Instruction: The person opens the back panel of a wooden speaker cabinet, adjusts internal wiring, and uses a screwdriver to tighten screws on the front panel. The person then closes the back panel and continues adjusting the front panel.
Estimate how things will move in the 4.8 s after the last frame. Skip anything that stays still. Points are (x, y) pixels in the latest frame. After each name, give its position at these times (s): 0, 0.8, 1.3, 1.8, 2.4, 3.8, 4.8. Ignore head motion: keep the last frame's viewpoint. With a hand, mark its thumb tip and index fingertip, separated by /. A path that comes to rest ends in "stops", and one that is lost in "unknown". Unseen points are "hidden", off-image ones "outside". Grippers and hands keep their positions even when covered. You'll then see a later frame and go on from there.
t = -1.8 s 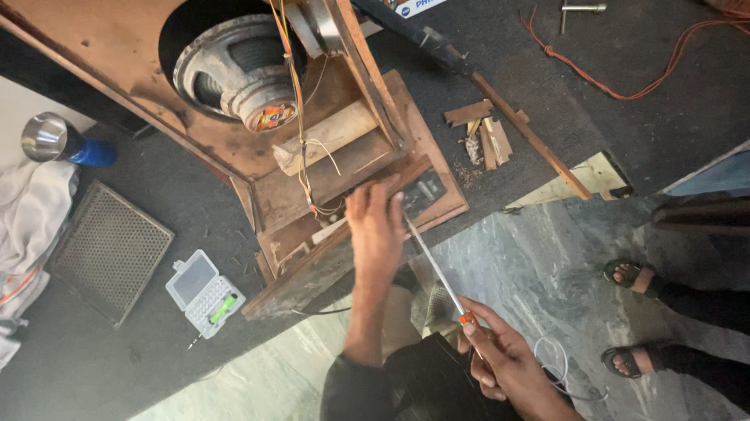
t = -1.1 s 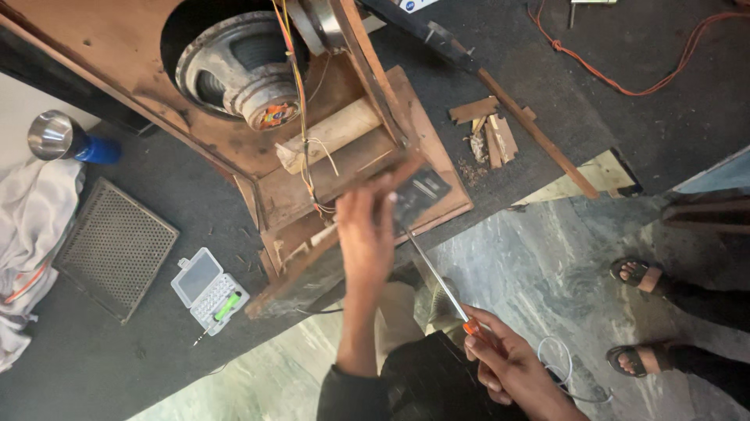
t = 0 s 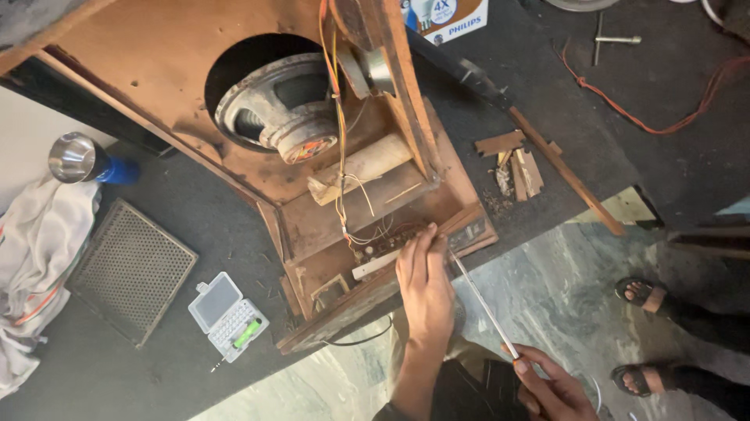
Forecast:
long screwdriver with red handle: (502, 333) (509, 325) (521, 318) (520, 317) (525, 313) (526, 310) (524, 322)
right hand: (521, 368)/(510, 354) (524, 349)/(511, 335) (528, 347)/(530, 317) (536, 340)/(525, 316) (538, 336)/(534, 309) (533, 336)/(524, 290) (518, 315)/(499, 312)

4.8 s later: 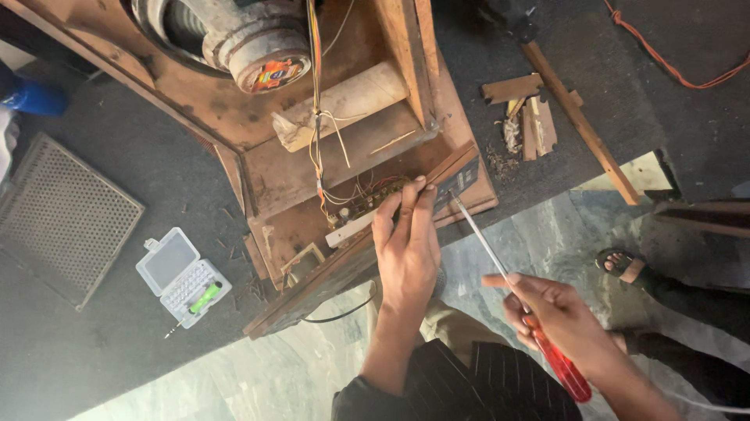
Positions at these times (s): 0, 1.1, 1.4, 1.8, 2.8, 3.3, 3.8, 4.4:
long screwdriver with red handle: (517, 294) (523, 282) (541, 269) (517, 285) (533, 276) (541, 273) (548, 271) (532, 277)
right hand: (511, 286)/(489, 281) (509, 266)/(502, 257) (515, 257)/(519, 245) (500, 249)/(483, 256) (487, 238)/(493, 235) (491, 230)/(499, 224) (493, 227)/(500, 225) (478, 222)/(486, 215)

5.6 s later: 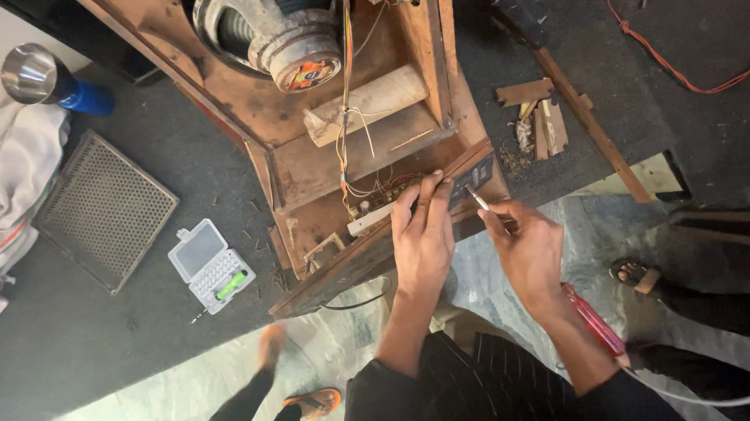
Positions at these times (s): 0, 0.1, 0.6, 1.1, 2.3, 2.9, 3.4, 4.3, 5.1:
long screwdriver with red handle: (544, 267) (546, 267) (532, 311) (485, 311) (530, 276) (524, 281) (538, 268) (540, 288) (544, 291)
wooden panel with black control plate: (383, 239) (384, 238) (389, 239) (395, 240) (404, 242) (408, 240) (408, 241) (410, 252) (410, 250)
left hand: (441, 205)/(446, 178) (442, 205)/(446, 178) (445, 209)/(451, 182) (449, 211)/(461, 179) (438, 212)/(429, 184) (435, 210)/(429, 180) (449, 215)/(444, 185) (489, 195)/(494, 167) (489, 194)/(492, 167)
right hand: (485, 215)/(493, 206) (486, 214)/(494, 208) (553, 234)/(527, 237) (471, 334)/(462, 307) (538, 303)/(526, 281) (529, 301)/(518, 283) (549, 297)/(541, 271) (551, 306)/(536, 278) (553, 308)/(539, 282)

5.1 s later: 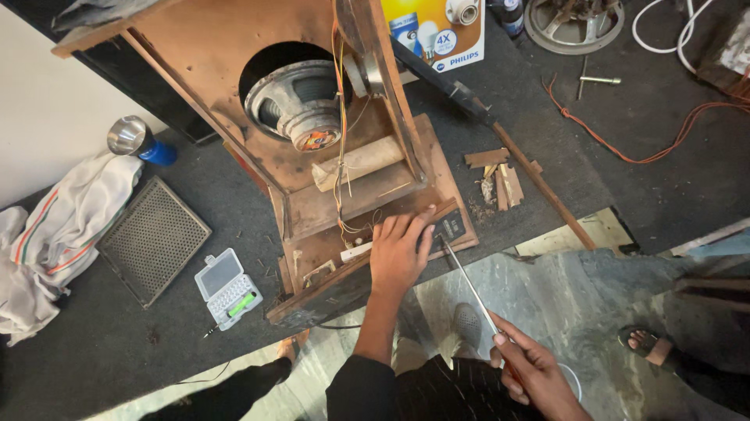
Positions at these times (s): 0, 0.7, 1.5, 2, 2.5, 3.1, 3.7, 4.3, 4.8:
long screwdriver with red handle: (491, 323) (490, 319) (490, 326) (492, 326) (492, 329) (488, 320) (480, 323) (478, 308) (483, 314)
wooden speaker cabinet: (307, 115) (307, 115) (307, 115) (307, 115) (307, 115) (307, 115) (296, 107) (288, 138) (273, 143)
left hand: (431, 229)/(430, 208) (430, 231)/(430, 209) (430, 231)/(431, 209) (429, 232)/(430, 210) (430, 232)/(431, 210) (391, 185)/(378, 155) (256, 22)/outside (280, 158)/(280, 116) (287, 161)/(267, 142)
right hand: (496, 336)/(490, 316) (510, 336)/(483, 320) (506, 334)/(487, 321) (506, 338)/(484, 320) (506, 338)/(486, 321) (498, 331)/(484, 319) (485, 336)/(473, 331) (481, 328)/(473, 325) (485, 329)/(481, 328)

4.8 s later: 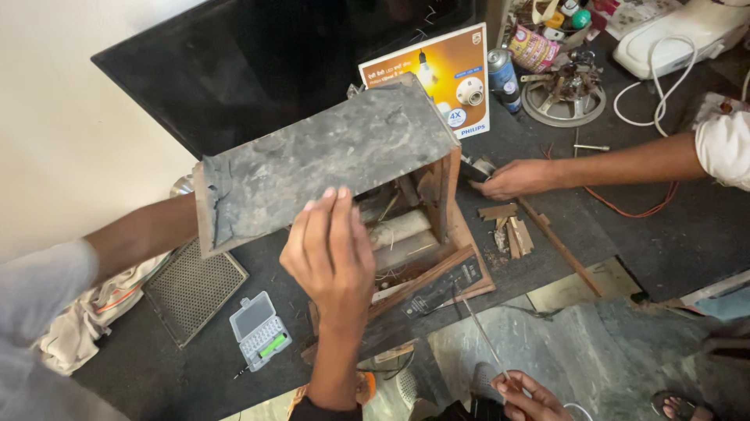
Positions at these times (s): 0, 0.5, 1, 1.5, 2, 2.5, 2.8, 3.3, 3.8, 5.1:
long screwdriver with red handle: (502, 370) (525, 360) (521, 350) (518, 363) (518, 375) (509, 368) (505, 364) stops
wooden speaker cabinet: (352, 201) (365, 193) stops
left hand: (349, 214)/(341, 199) (441, 297)/(424, 270) (431, 295)/(427, 272) (435, 288)/(427, 268) (441, 276)/(436, 262) (441, 276)/(435, 260) stops
right hand: (504, 386)/(499, 384) (518, 391)/(516, 382) (516, 369)/(511, 366) (523, 378)/(512, 379) (521, 384)/(513, 367) (517, 386)/(503, 359) (517, 381)/(503, 360) (520, 373)/(499, 359) (513, 384)/(513, 347) (540, 377)/(514, 372)

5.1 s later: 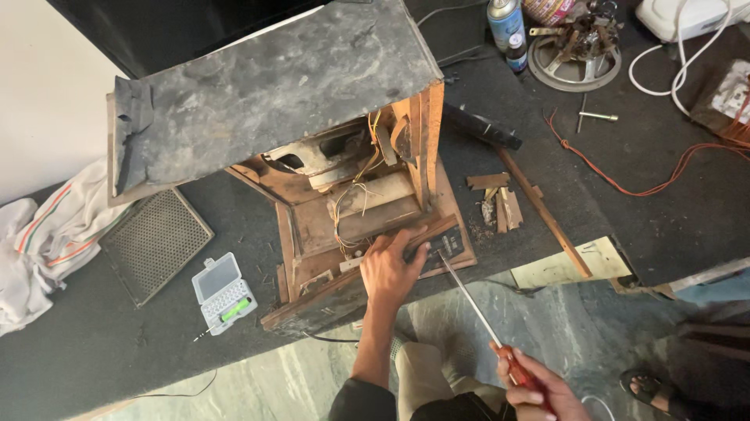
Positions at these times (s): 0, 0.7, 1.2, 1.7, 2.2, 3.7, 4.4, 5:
long screwdriver with red handle: (492, 334) (493, 330) (492, 329) (490, 334) (495, 334) (516, 283) (456, 205) hidden
wooden speaker cabinet: (321, 156) (321, 156) (321, 156) (321, 156) (321, 156) (321, 156) (321, 156) (340, 166)
left hand: (425, 247)/(420, 227) (425, 243)/(417, 223) (425, 244)/(420, 225) (426, 244)/(420, 225) (426, 246)/(421, 225) (431, 293)/(420, 269) (349, 248)/(331, 223) (278, 220)/(260, 207)
right hand: (522, 353)/(496, 346) (531, 352)/(500, 345) (507, 353)/(515, 340) (520, 352)/(494, 349) (510, 353)/(511, 339) (511, 312)/(519, 304) (467, 185)/(466, 169) (418, 175)/(431, 165)

